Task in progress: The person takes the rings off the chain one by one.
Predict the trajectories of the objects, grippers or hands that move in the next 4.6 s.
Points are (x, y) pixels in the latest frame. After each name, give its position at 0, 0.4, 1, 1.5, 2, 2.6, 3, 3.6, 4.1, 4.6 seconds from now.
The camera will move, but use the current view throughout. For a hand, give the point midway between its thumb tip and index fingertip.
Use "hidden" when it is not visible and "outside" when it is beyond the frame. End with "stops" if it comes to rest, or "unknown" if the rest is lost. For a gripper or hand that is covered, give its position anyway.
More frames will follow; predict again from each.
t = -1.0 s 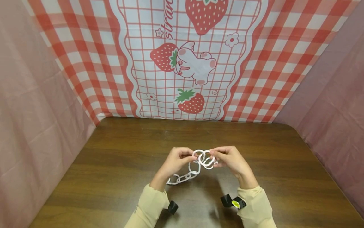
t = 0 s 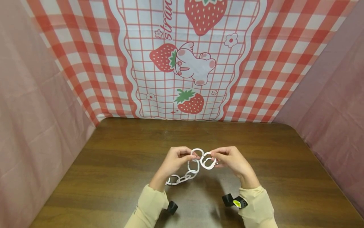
white plastic ring: (209, 160) (211, 153) (203, 159) (197, 165) stops
right hand: (215, 154) (218, 148) (211, 155) (205, 160) (205, 163) (206, 161) (206, 154) stops

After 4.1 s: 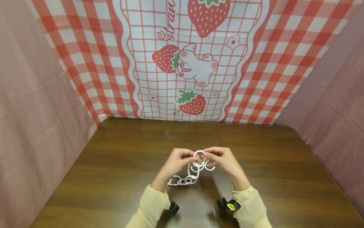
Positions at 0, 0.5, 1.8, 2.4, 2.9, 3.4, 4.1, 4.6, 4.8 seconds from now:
white plastic ring chain: (189, 177) (190, 178) (187, 175) (182, 170) (181, 167) (180, 166) (184, 169) stops
white plastic ring: (199, 157) (202, 160) (209, 151) (212, 148) stops
white plastic ring: hidden hidden (198, 160) (198, 153) (196, 149) (196, 148) (202, 153) (205, 157) (205, 158)
left hand: (202, 158) (205, 160) (205, 163) (200, 154) (197, 148) (196, 147) (202, 151) (204, 154) (205, 155)
right hand: (206, 153) (207, 155) (218, 147) (221, 146) (220, 146) (220, 148) (216, 150) stops

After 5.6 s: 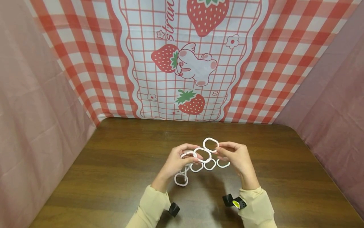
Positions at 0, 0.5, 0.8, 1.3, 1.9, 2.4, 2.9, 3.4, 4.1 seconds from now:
white plastic ring: (211, 145) (207, 151) (196, 160) (185, 167) (183, 167) stops
white plastic ring: (202, 155) (197, 149) (197, 149) (198, 149) (197, 148) (197, 149) (197, 149) (196, 147) (199, 147)
left hand: (202, 153) (197, 148) (197, 148) (197, 148) (197, 147) (197, 147) (197, 148) (196, 146) (198, 149)
right hand: (219, 147) (216, 150) (206, 158) (194, 164) (193, 163) (197, 156) (200, 152) (207, 147) (208, 148)

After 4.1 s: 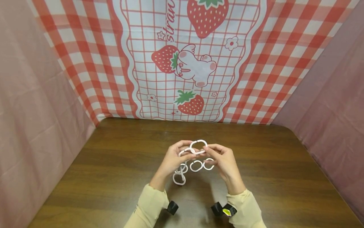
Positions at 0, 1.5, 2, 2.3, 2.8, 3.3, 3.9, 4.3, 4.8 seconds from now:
white plastic ring: (198, 147) (208, 146) (206, 149) (204, 151) (203, 151) stops
right hand: (208, 147) (218, 144) (215, 146) (213, 147) (212, 147) stops

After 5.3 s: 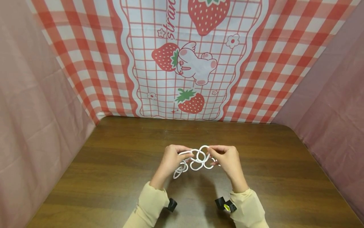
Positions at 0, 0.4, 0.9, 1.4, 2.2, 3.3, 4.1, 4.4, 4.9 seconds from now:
white plastic ring: (204, 153) (204, 155) (203, 155) (202, 152) (216, 148) (227, 160) (227, 170) stops
right hand: (211, 147) (211, 148) (211, 149) (211, 147) (225, 144) (236, 159) (236, 170) stops

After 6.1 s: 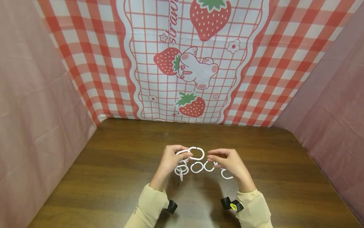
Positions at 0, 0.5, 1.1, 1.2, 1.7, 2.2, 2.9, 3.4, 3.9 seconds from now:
white plastic ring chain: (183, 163) (183, 164) (186, 167) (186, 168) (190, 169) (193, 169) (191, 165) stops
white plastic ring: (196, 153) (198, 154) (203, 151) (204, 151) (206, 150) (208, 153) (206, 160) stops
left hand: (195, 152) (197, 152) (199, 153) (199, 154) (201, 158) (200, 157) (199, 154) stops
right hand: (212, 155) (208, 157) (213, 151) (214, 151) (215, 149) (218, 149) (214, 155) stops

